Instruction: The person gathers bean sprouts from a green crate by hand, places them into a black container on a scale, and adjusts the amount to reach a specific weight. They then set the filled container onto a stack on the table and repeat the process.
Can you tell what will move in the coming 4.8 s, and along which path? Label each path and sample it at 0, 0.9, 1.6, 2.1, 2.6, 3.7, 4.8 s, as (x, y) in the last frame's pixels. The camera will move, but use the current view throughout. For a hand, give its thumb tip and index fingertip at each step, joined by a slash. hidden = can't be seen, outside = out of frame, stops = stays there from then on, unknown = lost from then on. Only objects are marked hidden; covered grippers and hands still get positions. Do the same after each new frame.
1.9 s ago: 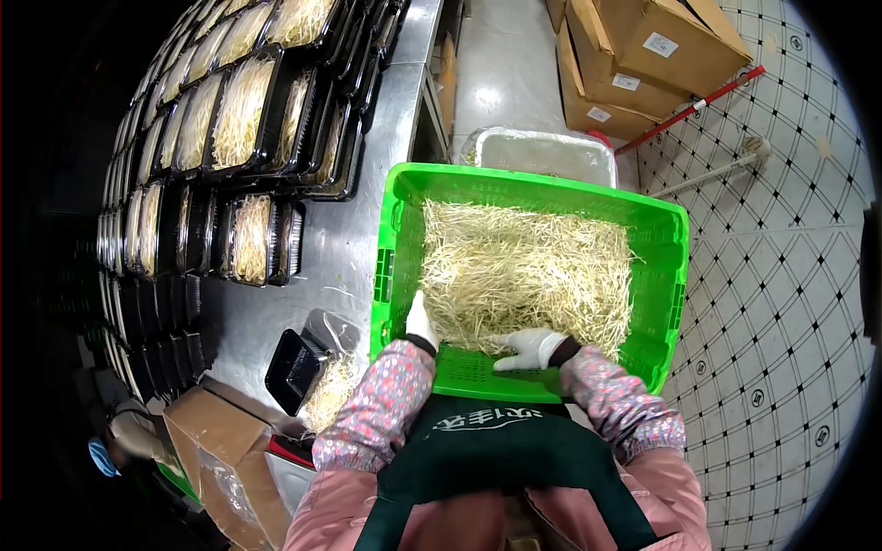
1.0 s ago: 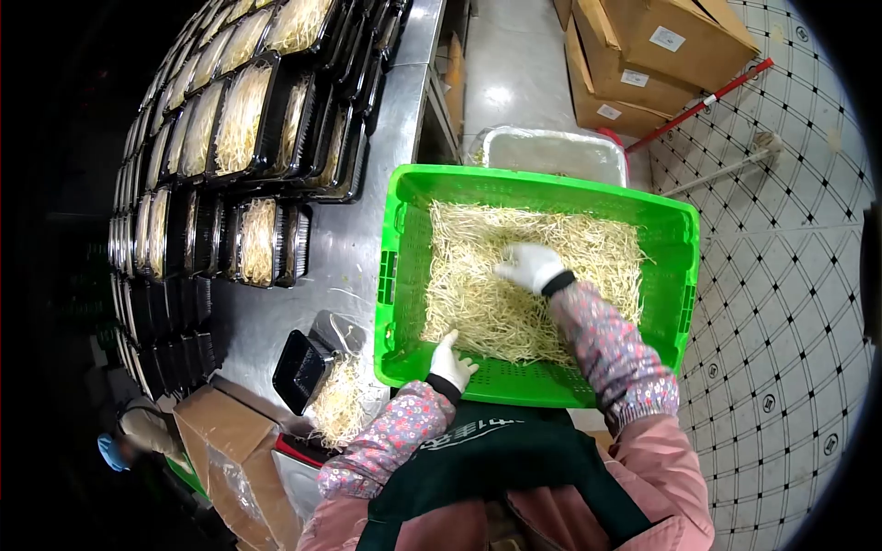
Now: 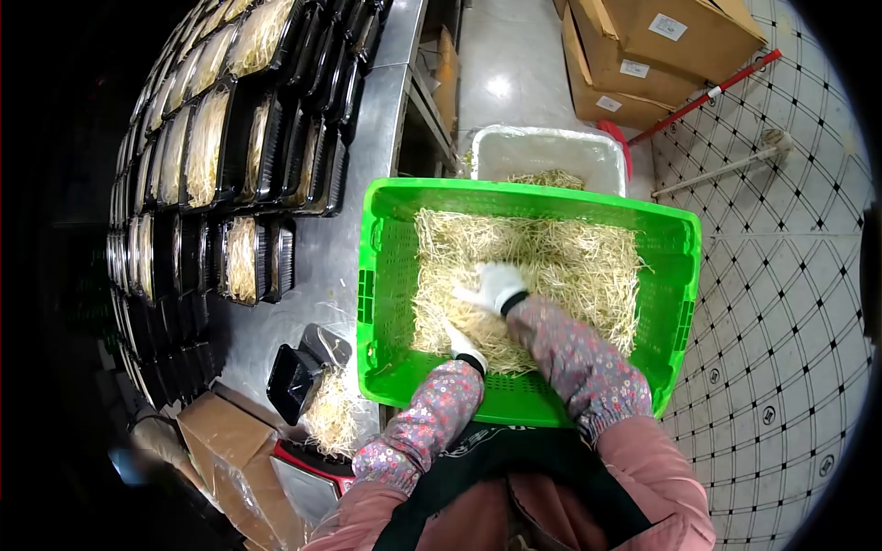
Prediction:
left hand: (442, 319)/(464, 318) (440, 323)/(430, 294) (443, 314)/(440, 300) (445, 305)/(407, 287) (462, 334)/(464, 319) (486, 295)/(491, 287) (464, 314)/(462, 294)
right hand: (455, 296)/(486, 273) (541, 307)/(549, 272) (579, 309)/(585, 283) (474, 303)/(498, 266) (507, 331)/(517, 299) (495, 317)/(514, 300) (558, 312)/(565, 293)

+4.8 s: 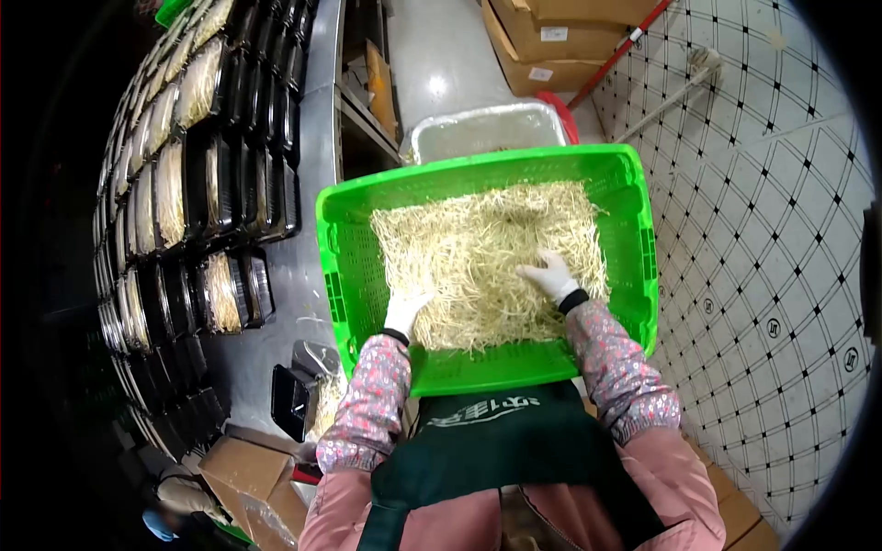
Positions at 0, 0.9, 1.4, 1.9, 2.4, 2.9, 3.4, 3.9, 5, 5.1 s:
bunch of bean sprouts: hidden hidden hidden hidden hidden hidden hidden (504, 221) (493, 260) (493, 260)
left hand: (431, 295)/(426, 278) (454, 261)/(458, 263) (481, 338)/(457, 304) (456, 282)/(448, 222) (431, 309)/(431, 279) (483, 278)/(476, 208) (470, 272)/(470, 253) (456, 302)/(438, 292) (293, 443)/(288, 453) (294, 437)/(297, 444)
right hand: (518, 272)/(523, 253) (480, 270)/(501, 255) (500, 259)/(514, 212) (503, 277)/(479, 222) (537, 233)/(530, 197) (523, 280)/(509, 216) (559, 215)/(557, 209) (494, 235)/(501, 207) (496, 281)/(486, 243) (494, 278)/(486, 242)

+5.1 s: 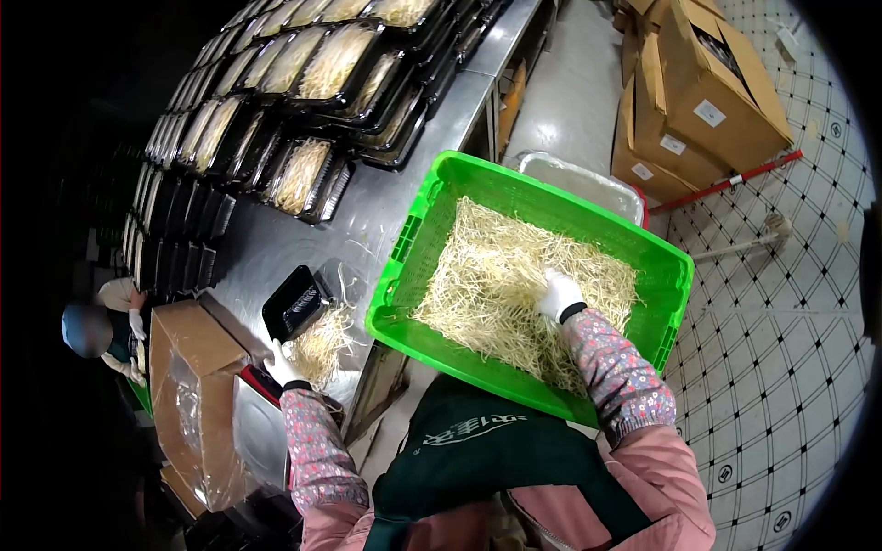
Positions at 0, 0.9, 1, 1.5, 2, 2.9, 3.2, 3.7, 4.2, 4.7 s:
black plastic tray: (295, 304) (209, 403) (212, 419) (240, 431) stops
bunch of bean sprouts: (546, 288) (250, 376) (229, 403) (246, 426) (239, 425) stops
left hand: (273, 337)/(268, 347) (224, 414)/(196, 401) (224, 429)/(204, 418) (242, 444)/(221, 437) (215, 463)/(201, 457) (229, 463)/(216, 458) (233, 461)/(223, 453) (237, 445)/(223, 437) (240, 419)/(236, 414) (320, 400)/(279, 359)
right hand: (537, 304)/(546, 272) (237, 396)/(229, 384) (224, 421)/(212, 413) (252, 442)/(238, 431) (228, 395)/(197, 375) (194, 437)/(194, 432) (222, 420)/(216, 415) (235, 437)/(224, 428) (223, 436)/(218, 417) (332, 380)/(294, 337)

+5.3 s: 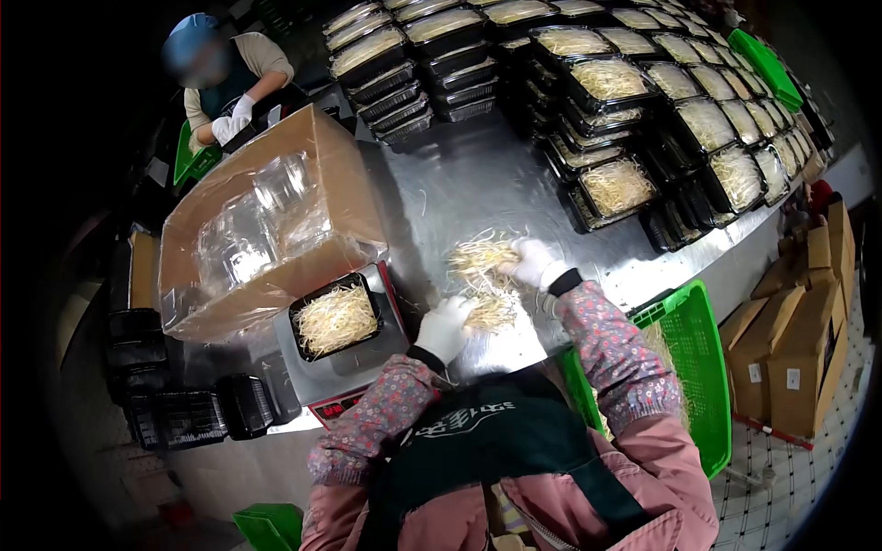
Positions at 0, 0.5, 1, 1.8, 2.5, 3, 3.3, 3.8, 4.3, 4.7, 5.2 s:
small heap of loose bean sprouts: (484, 280) (482, 282) (480, 276) (456, 301) (382, 360) stops
left hand: (468, 328)/(474, 301) (464, 303)/(462, 265) (456, 315)/(460, 289) (411, 382)/(410, 361) (294, 337)/(263, 316) (324, 329)/(314, 307) (301, 330)/(290, 305) (325, 331)/(309, 303) (284, 332)/(261, 309) (326, 326)/(316, 302) (302, 320)/(296, 299)
right hand: (500, 268)/(505, 248) (505, 297)/(496, 261) (495, 267)/(496, 249) (473, 293)/(480, 276) (320, 321)/(319, 302) (355, 311)/(360, 299) (413, 265)/(418, 256) (388, 267)/(388, 260) (333, 295)/(332, 280) (360, 293)/(362, 285) (356, 295)/(357, 260)

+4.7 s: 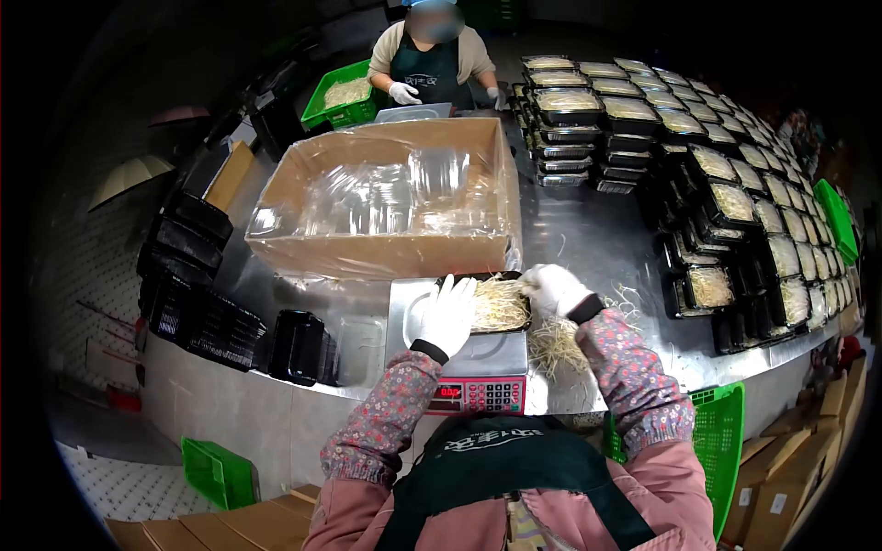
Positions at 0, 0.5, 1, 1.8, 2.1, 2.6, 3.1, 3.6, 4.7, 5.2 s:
black plastic tray: (484, 303) (484, 303) (484, 303) (484, 303) (484, 303) (484, 303) (481, 308) (486, 308) (720, 278) (720, 276)
clear plastic lid: hidden hidden hidden (508, 207) (548, 239) (481, 301) (481, 305) (486, 306) (722, 276) (724, 274)
bunch of bean sprouts: (491, 304) (491, 304) (491, 304) (491, 304) (491, 304) (491, 304) (481, 308) (485, 308) (721, 276) (724, 274)
left hand: (472, 307)/(472, 282) (463, 290)/(465, 269) (491, 305)/(488, 286) (486, 324)/(481, 275) (415, 292)/(415, 260) (438, 283)/(436, 275) (443, 286)/(444, 281) (442, 333)/(439, 328) (502, 297)/(500, 281) unknown
right hand: (524, 290)/(523, 285) (538, 287)/(542, 261) (474, 293)/(491, 269) (510, 179)/(508, 169) (564, 227)/(564, 204) (517, 280)/(522, 262) (512, 278)/(514, 278) (524, 327)/(536, 322) (732, 286)/(730, 297) unknown

